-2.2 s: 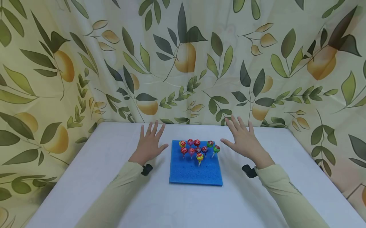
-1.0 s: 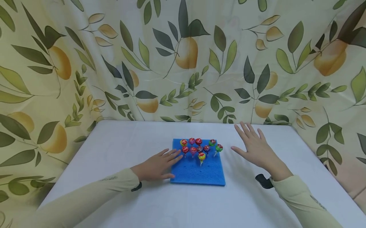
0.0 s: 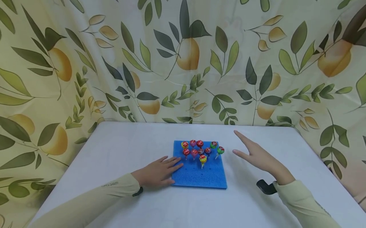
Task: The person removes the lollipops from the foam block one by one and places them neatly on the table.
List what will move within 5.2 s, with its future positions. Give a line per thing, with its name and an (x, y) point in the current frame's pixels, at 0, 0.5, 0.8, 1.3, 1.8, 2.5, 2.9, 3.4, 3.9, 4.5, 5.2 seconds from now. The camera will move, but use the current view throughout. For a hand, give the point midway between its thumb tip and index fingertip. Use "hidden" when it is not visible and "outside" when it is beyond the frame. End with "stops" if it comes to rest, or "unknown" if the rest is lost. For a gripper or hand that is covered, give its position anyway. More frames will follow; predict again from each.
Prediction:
green lollipop: (220, 151) (220, 151) (220, 151) (219, 151) (219, 151) (216, 151) (216, 151) (220, 148) (227, 149) (244, 144) (255, 142)
right hand: (239, 140) (234, 145) (230, 147) (225, 150) (225, 153) (222, 154) (221, 153) (225, 151) (233, 150) (249, 147) (260, 146)

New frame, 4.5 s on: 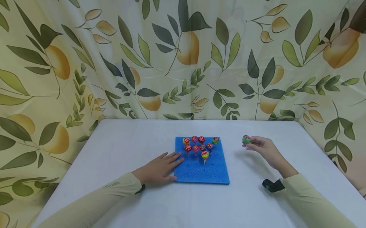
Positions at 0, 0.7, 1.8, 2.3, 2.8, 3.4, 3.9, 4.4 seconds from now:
green lollipop: (246, 140) (258, 137) (257, 142) (256, 142) (252, 142) stops
right hand: (251, 143) (262, 141) (265, 146) (264, 147) (264, 148) (262, 149) (261, 149) (262, 144)

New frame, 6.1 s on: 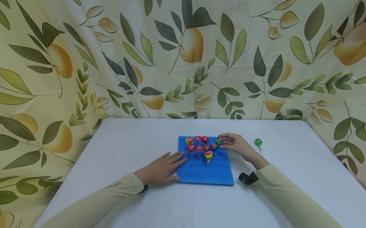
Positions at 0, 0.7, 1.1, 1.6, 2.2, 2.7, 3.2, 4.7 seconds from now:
green lollipop: (220, 141) (218, 141) (220, 137) (227, 135) (254, 139) (266, 150) (265, 160) (267, 163)
right hand: (225, 141) (222, 141) (223, 138) (230, 136) (257, 141) (270, 154) (273, 166) (275, 167)

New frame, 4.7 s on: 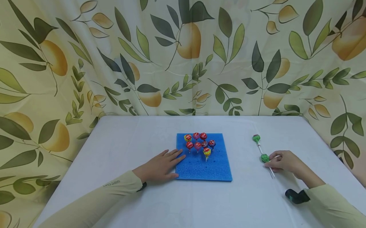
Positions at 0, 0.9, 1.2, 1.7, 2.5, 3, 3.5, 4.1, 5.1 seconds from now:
right hand: (273, 163) (270, 159) (270, 159) (273, 160) (274, 157) (277, 147) (263, 134) (231, 135) (218, 144)

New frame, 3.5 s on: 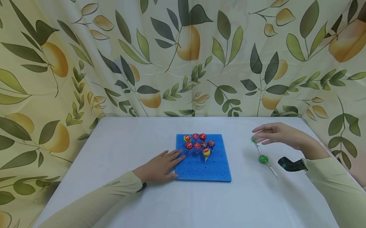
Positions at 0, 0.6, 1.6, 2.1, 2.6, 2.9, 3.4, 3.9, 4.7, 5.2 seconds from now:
purple lollipop: (211, 144) (211, 144) (211, 144) (211, 144) (211, 145) (211, 145) (211, 144) (212, 142) (213, 138) (216, 134)
right hand: (261, 135) (230, 135) (218, 144) (218, 147) (218, 147) (218, 148) (218, 148) (217, 146) (217, 143) (221, 140)

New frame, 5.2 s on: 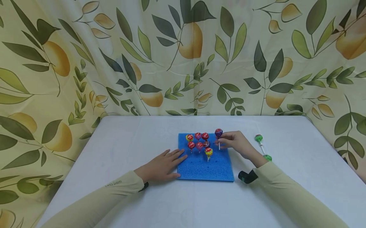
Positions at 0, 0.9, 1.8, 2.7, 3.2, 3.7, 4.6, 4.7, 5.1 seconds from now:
purple lollipop: (218, 134) (240, 129) (251, 133) (249, 137) stops
right hand: (224, 140) (245, 135) (257, 139) (257, 144) (256, 144) (255, 145) (257, 146) stops

